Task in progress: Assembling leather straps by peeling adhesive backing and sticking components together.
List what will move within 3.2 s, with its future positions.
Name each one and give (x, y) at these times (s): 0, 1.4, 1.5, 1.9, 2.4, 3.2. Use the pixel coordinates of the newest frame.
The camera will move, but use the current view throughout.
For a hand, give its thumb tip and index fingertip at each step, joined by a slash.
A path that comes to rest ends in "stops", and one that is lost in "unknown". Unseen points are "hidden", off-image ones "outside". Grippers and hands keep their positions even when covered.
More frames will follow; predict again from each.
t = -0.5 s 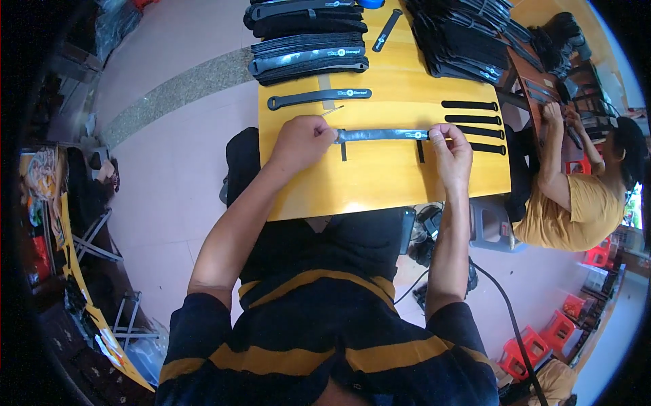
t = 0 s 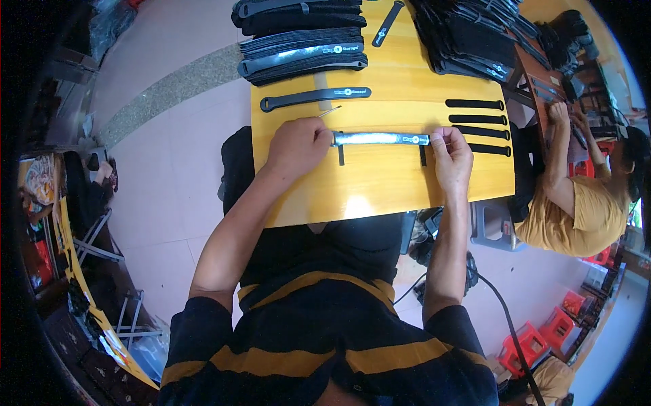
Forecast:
left hand: (328, 134)/(320, 139) (328, 135)/(320, 141) (329, 134)/(321, 142) (327, 147)/(320, 129) (386, 177)/(385, 137) unknown
right hand: (434, 134)/(433, 135) (428, 132)/(431, 133) (428, 133)/(431, 133) (430, 133)/(435, 128) (390, 166)/(399, 136) (395, 157)/(419, 129)

